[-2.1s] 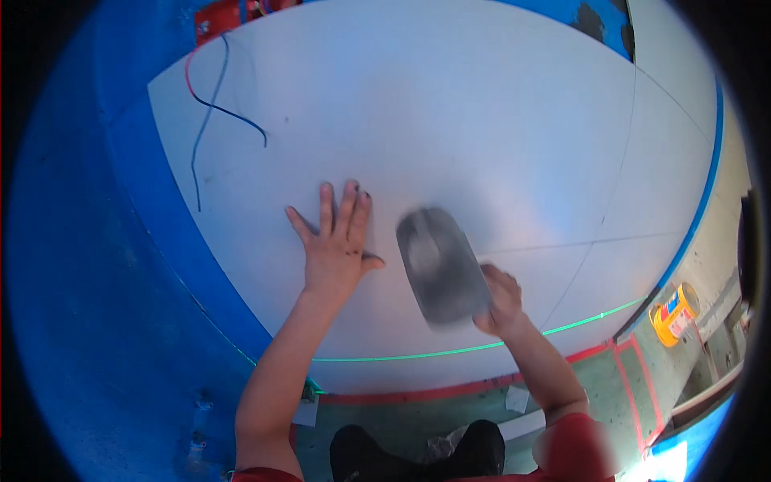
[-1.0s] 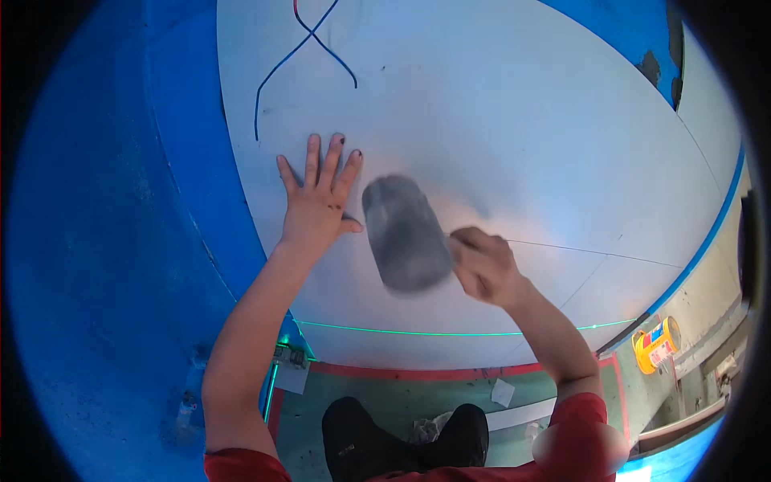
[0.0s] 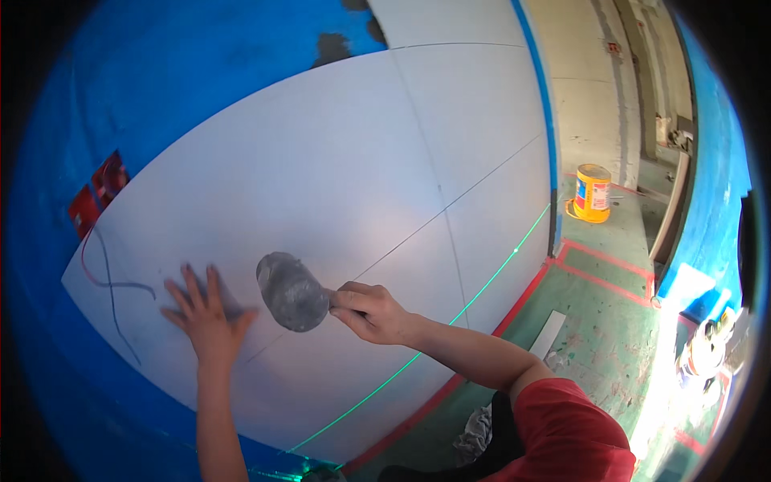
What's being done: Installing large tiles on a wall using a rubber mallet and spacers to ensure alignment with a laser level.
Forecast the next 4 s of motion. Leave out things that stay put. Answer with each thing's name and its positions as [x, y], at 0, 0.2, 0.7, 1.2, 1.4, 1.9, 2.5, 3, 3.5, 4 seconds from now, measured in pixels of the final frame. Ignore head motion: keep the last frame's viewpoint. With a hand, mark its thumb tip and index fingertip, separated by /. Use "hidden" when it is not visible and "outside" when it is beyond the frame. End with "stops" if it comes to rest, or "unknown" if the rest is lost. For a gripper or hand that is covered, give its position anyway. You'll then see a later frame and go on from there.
rubber mallet: [294, 292] [345, 225] [344, 154] [344, 157] [342, 160] [459, 257] [464, 233] [482, 222] [463, 214] [542, 287]
left hand: [249, 313]/[205, 264] [275, 240]/[248, 172] unknown
right hand: [334, 314]/[321, 301] [373, 259]/[365, 240] [372, 196]/[367, 183] [362, 182]/[357, 171] [363, 183]/[357, 169] [470, 294]/[460, 284] [460, 275]/[460, 255] [460, 268]/[468, 243] [450, 250]/[455, 229] [504, 319]/[501, 308]

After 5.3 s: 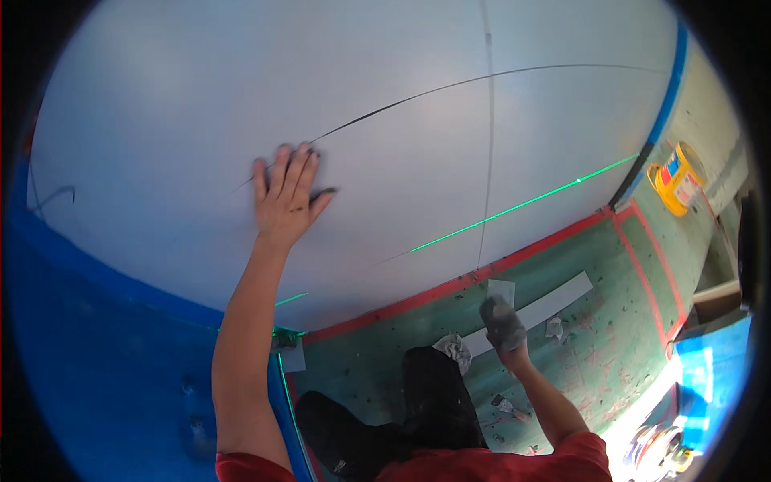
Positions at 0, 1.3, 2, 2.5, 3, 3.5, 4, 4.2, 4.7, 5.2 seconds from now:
rubber mallet: [502, 323] [519, 397] stops
left hand: [321, 196]/[303, 155] [116, 254]/[95, 237] [165, 281]/[140, 274] [135, 285]/[128, 279] [152, 299]/[144, 292] [285, 368]/[294, 369] [119, 287]/[123, 286] [125, 283]/[127, 282] [131, 287]/[131, 283] [133, 286]/[133, 284]
right hand: [494, 338]/[495, 325] [390, 394]/[385, 388] [367, 371]/[370, 362] [391, 385]/[395, 375] [432, 403]/[437, 394] [292, 366]/[297, 357] [116, 291]/[110, 292] [116, 278]/[113, 275] stops

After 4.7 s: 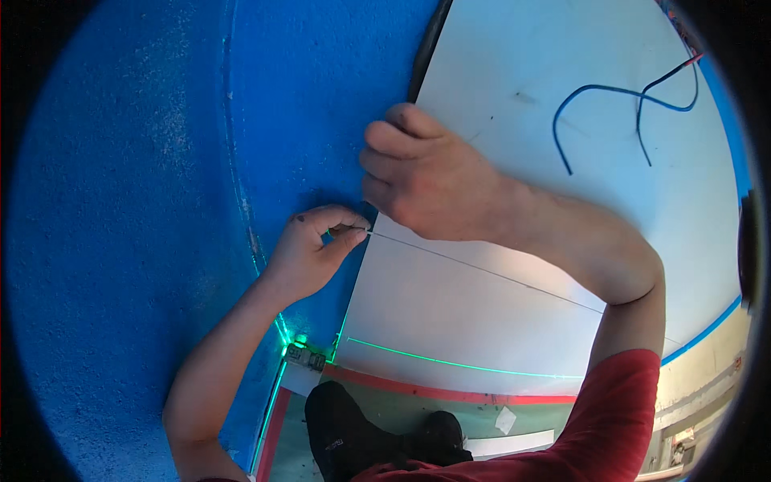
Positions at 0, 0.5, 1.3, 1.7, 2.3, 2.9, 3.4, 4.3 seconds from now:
left hand: [362, 235]/[362, 229] [364, 238]/[364, 232] [365, 240]/[369, 234] [368, 233]/[370, 230] [390, 250]/[415, 175] [371, 220]/[426, 125] [584, 322]/[648, 288] [675, 318]/[696, 313]
right hand: [390, 204]/[398, 189] [395, 207]/[403, 193] [396, 208]/[400, 193] [377, 211]/[365, 195] [491, 213]/[494, 178] [535, 225]/[549, 185] [468, 475]/[466, 473] outside/[460, 478]

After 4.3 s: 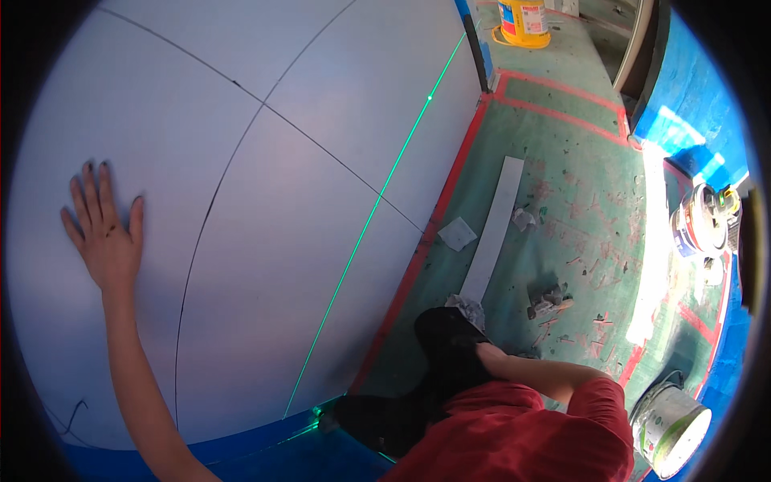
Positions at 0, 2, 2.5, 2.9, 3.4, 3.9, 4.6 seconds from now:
small black and white hand tool: hidden hidden [298, 113] [277, 113] [424, 226] hidden hidden
left hand: [137, 187]/[107, 152] [145, 178]/[116, 144] [146, 171]/[120, 138] unknown
right hand: [472, 366]/[464, 361] [562, 312]/[559, 315] [284, 116]/[283, 111] [265, 114]/[264, 113] [414, 238]/[422, 234] [534, 376]/[531, 368] [408, 411]/[402, 401]

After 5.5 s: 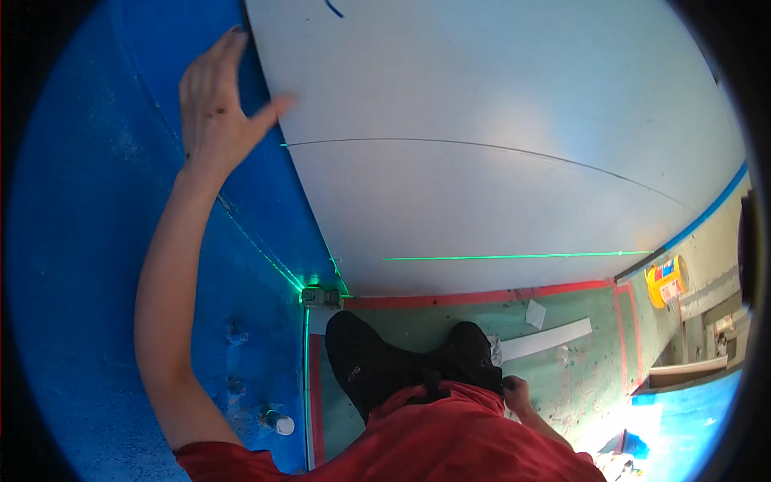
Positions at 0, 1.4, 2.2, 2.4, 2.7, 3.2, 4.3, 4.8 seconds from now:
small black and white hand tool: hidden hidden hidden hidden hidden hidden [621, 281] [646, 196]
left hand: [287, 105]/[248, 48] [288, 81]/[266, 100] [380, 310]/[367, 306] [383, 354]/[360, 342] [386, 355]/[364, 339] [386, 352]/[362, 337] [441, 279]/[434, 247] [595, 110]/[626, 88]
right hand: [499, 386]/[499, 377] [329, 156]/[326, 153] [487, 380]/[486, 371] [484, 379]/[486, 367] [480, 366]/[480, 353] [485, 371]/[486, 360] [620, 281]/[618, 282] [644, 195]/[642, 194]

